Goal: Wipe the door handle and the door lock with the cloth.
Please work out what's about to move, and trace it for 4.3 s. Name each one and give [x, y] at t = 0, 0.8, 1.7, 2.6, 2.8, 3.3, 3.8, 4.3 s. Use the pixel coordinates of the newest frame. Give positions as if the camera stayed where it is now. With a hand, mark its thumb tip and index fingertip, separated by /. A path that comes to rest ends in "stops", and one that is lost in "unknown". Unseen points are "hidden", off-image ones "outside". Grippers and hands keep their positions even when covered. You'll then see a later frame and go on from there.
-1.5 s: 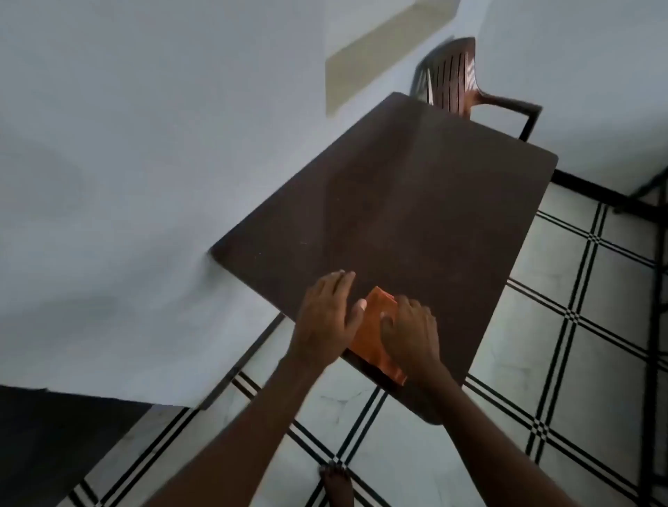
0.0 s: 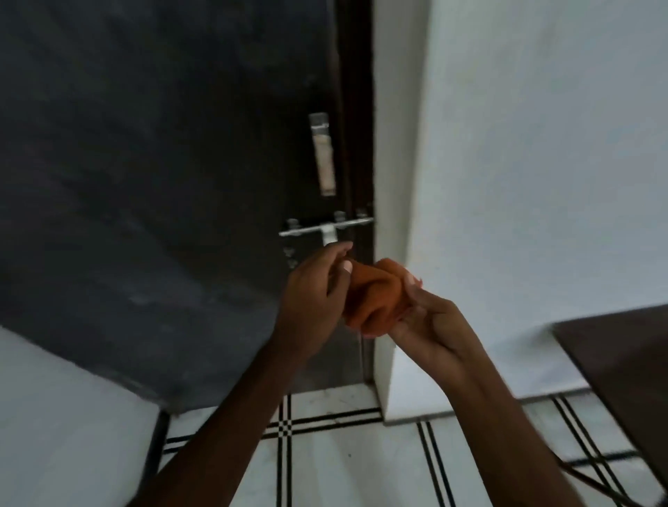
orange cloth: [376, 297] [337, 138] [333, 212] [330, 169] [317, 169] [307, 152] [314, 174] [325, 208]
left hand: [343, 260]/[348, 244] [266, 142]/[254, 94] [280, 136]/[252, 84] [283, 137]/[252, 83] [285, 138]/[253, 84] [285, 141]/[255, 86] [282, 138]/[254, 86] [277, 154]/[255, 107]
right hand: [402, 281]/[380, 268] [315, 167]/[326, 141] [311, 238]/[328, 189] [328, 125]/[321, 124] [323, 126]/[318, 112] [312, 165]/[321, 129] [332, 190]/[329, 160] [334, 227]/[333, 194]

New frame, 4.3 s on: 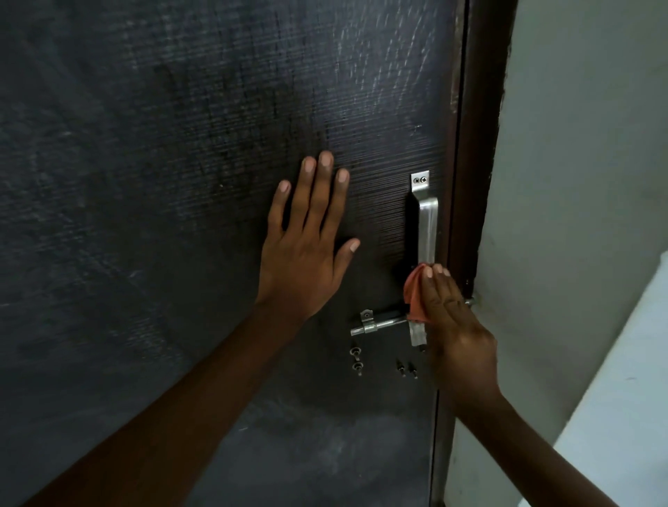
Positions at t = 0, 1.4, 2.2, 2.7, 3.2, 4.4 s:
orange cloth: [419, 293] [375, 329] [347, 355] [427, 350] [403, 325] [462, 317]
metal sliding door bolt: [402, 320] [382, 327] [407, 321] [413, 322] stops
left hand: [356, 228]/[335, 169] [346, 256]/[330, 205] [346, 256]/[330, 206] [348, 256]/[329, 205] [350, 257]/[329, 204] [354, 279]/[333, 222]
right hand: [434, 319]/[430, 274] [397, 344]/[380, 308] [356, 354]/[346, 328] [435, 357]/[422, 326] [411, 348]/[410, 316] [465, 331]/[474, 297]

